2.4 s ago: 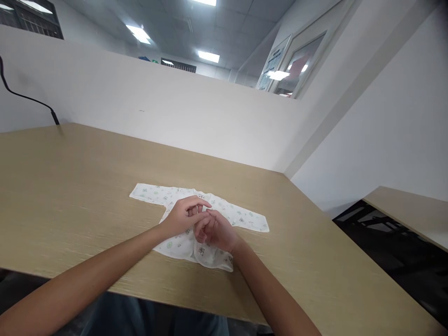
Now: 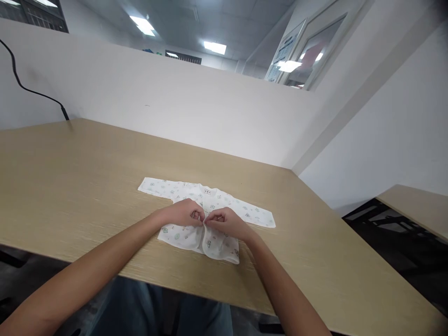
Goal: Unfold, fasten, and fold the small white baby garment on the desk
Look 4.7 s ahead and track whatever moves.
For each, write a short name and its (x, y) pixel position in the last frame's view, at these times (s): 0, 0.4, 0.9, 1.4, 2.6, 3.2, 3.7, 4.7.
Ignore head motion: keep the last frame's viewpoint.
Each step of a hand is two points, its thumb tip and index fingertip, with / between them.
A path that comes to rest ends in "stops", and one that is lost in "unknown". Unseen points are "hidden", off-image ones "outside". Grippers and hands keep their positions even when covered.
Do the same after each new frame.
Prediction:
left hand: (200, 224)/(202, 224) (198, 224)/(201, 225) (199, 225)/(200, 225) (198, 223)/(198, 225) (199, 222)/(197, 223) (197, 224)/(195, 224) (198, 223)/(195, 224) (184, 192)/(186, 188)
right hand: (208, 222)/(206, 225) (209, 227)/(206, 227) (210, 226)/(206, 227) (209, 226)/(207, 227) (210, 227)/(209, 228) (210, 226)/(209, 228) (208, 225)/(207, 228) (235, 203)/(236, 206)

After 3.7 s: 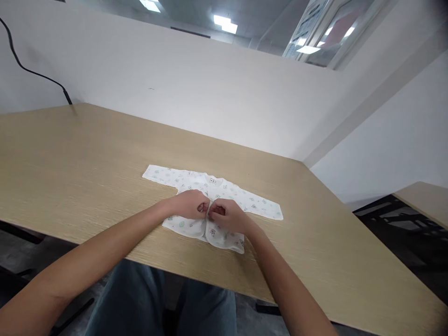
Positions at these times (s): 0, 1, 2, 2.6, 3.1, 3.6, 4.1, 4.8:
white patterned baby shirt: (208, 214) (208, 210) (207, 210) (208, 209) (224, 156) (221, 181) (208, 211) (208, 210)
left hand: (203, 213)/(200, 214) (190, 181)/(191, 177) (161, 174)/(161, 173) (166, 169)/(164, 169) (147, 123)/(147, 124) (151, 149)/(153, 152) (149, 174)/(152, 178) (181, 182)/(183, 177)
right hand: (214, 215)/(213, 218) (242, 194)/(243, 197) (265, 204)/(273, 206) (267, 200)/(271, 202) (318, 167)/(321, 173) (301, 189)/(301, 190) (291, 202)/(283, 211) (277, 208)/(281, 217)

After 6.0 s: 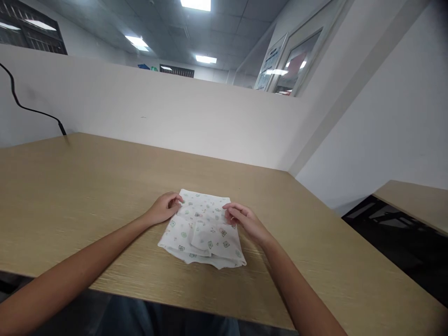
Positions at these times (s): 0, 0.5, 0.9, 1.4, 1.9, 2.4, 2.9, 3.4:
white patterned baby shirt: (203, 231) (204, 229) (203, 226) (202, 249) (200, 249) (207, 197) (204, 212) (204, 214)
left hand: (180, 206)/(183, 203) (187, 198)/(180, 198) (186, 194)/(185, 192) (182, 212)/(182, 214) (183, 230)/(177, 224) (179, 198)/(185, 199) (193, 215)/(183, 214) (192, 215)/(201, 208)
right hand: (229, 208)/(224, 210) (227, 203)/(233, 207) (232, 198)/(233, 200) (235, 235)/(224, 234) (223, 237)/(222, 233) (233, 211)/(229, 209) (218, 222)/(217, 221) (214, 221)/(208, 211)

